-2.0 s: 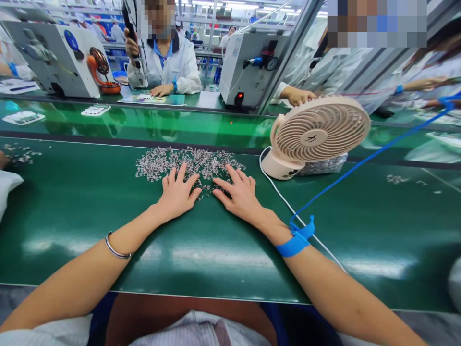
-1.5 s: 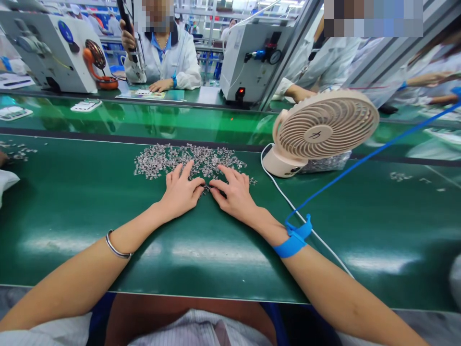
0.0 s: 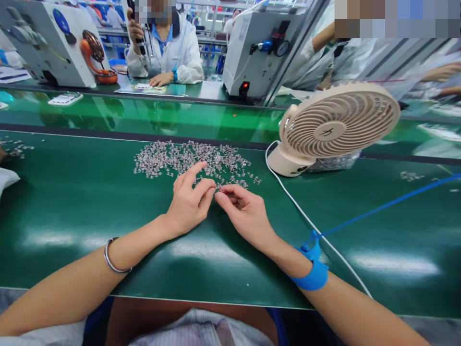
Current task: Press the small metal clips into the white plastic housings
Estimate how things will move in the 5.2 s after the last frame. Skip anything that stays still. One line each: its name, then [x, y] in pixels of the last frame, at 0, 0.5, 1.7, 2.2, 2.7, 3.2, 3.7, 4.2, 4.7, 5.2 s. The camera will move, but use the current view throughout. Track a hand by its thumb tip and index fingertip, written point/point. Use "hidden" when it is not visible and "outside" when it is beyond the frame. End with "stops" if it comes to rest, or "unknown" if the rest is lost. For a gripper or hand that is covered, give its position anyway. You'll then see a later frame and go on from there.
left hand: [210, 187]/[214, 188] [212, 191]/[214, 191] [205, 196]/[205, 194] [207, 193]/[204, 178] [208, 194]/[207, 177] [212, 195]/[209, 179] [211, 195]/[208, 180] [209, 194]/[209, 178] [206, 187]/[209, 171] [206, 184]/[223, 169]
right hand: [217, 193]/[215, 197] [222, 194]/[218, 197] [217, 190]/[208, 184] [217, 190]/[215, 180] [215, 185]/[213, 172] [219, 171]/[214, 170] [224, 173]/[218, 175] [231, 168]/[223, 170] [218, 170]/[216, 170] [207, 182]/[203, 173]

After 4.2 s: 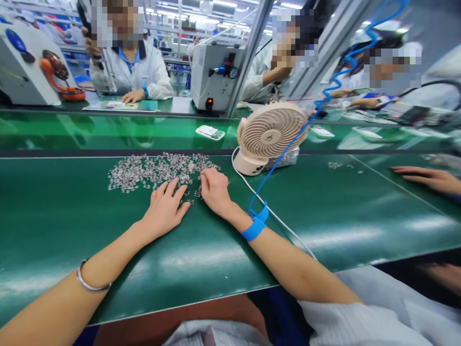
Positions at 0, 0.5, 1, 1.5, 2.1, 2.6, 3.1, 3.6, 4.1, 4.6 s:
left hand: [186, 202]/[185, 187] [183, 195]/[184, 180] [182, 192]/[193, 177] [180, 191]/[192, 175] [179, 191]/[178, 189] [184, 192]/[181, 188] [185, 191]/[182, 185] [178, 191]/[178, 186] stops
right hand: [203, 176]/[198, 178] [191, 178]/[191, 179] [183, 190]/[178, 183] [183, 191]/[177, 187] [183, 190]/[180, 186] [184, 192]/[182, 191] stops

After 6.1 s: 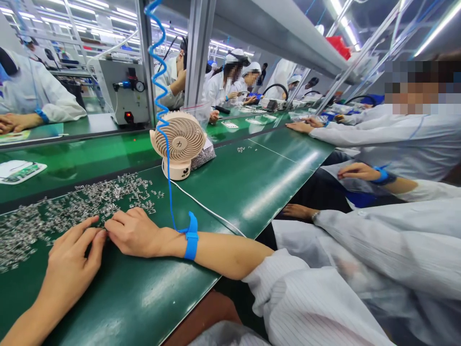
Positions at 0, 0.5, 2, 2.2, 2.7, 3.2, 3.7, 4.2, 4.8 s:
left hand: [104, 236]/[105, 234] [104, 235]/[106, 232] [105, 234]/[107, 236] [104, 235]/[106, 235] [104, 235]/[106, 237] [104, 235]/[107, 238] [105, 235]/[107, 239] [107, 234]/[108, 228] [114, 239]/[113, 225]
right hand: [108, 232]/[111, 231] [108, 232]/[110, 230] [108, 234]/[112, 232] [107, 234]/[112, 233] [108, 233]/[112, 233] [108, 234]/[113, 233] [108, 234]/[112, 233] [111, 233]/[114, 230] [120, 226]/[121, 228]

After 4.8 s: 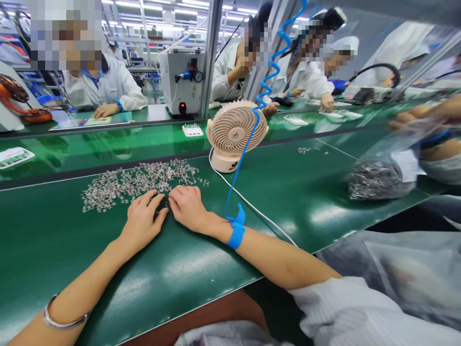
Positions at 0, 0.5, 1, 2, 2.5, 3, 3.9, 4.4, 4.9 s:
left hand: [165, 207]/[163, 196] [163, 207]/[165, 205] [177, 221]/[177, 211] [170, 210]/[172, 198] [173, 206]/[169, 220] [172, 208]/[172, 217] [167, 210]/[169, 202] [166, 210]/[170, 209] [165, 209]/[167, 213]
right hand: [170, 199]/[170, 200] [177, 191]/[177, 193] [196, 182]/[197, 187] [184, 197]/[179, 200] [172, 208]/[165, 211] [173, 209]/[165, 211] [174, 205]/[168, 208] [170, 208]/[163, 211] [171, 207]/[168, 211]

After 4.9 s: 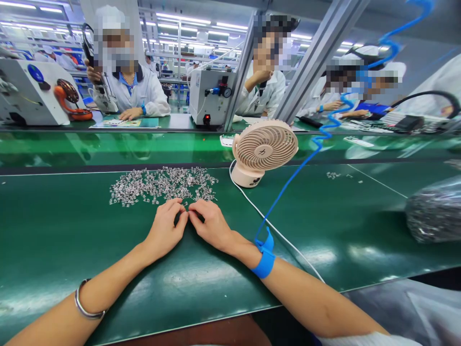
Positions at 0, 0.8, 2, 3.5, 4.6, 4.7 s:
left hand: [185, 212]/[186, 216] [188, 213]/[189, 220] [168, 200]/[156, 189] [137, 174]/[140, 175] [151, 167]/[153, 168] [164, 172]/[164, 174]
right hand: [191, 211]/[187, 215] [192, 212]/[189, 216] [198, 209]/[197, 215] stops

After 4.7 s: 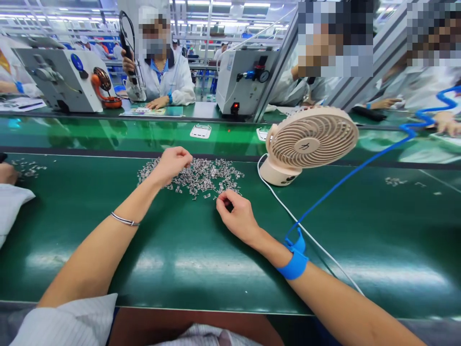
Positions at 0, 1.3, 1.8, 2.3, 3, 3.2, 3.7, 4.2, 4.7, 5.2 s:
small metal clip: [192, 160] [210, 206] [210, 207] [208, 207] [208, 205] [208, 204] [220, 193] [247, 183] hidden hidden
left hand: [189, 160]/[189, 161] [209, 207]/[212, 207] [208, 205]/[208, 207] [209, 203]/[208, 209] [209, 203]/[207, 208] [208, 202]/[206, 208] [207, 204]/[206, 213] [195, 197]/[187, 204] [198, 198]/[193, 204] [200, 199]/[196, 205]
right hand: [221, 200]/[220, 206] [213, 206]/[212, 214] [212, 205]/[213, 213] [210, 208]/[204, 203] [212, 206]/[208, 207] [212, 206]/[207, 207] [224, 195]/[221, 198] [249, 185]/[248, 185] [241, 193]/[230, 191] [223, 195]/[219, 192]

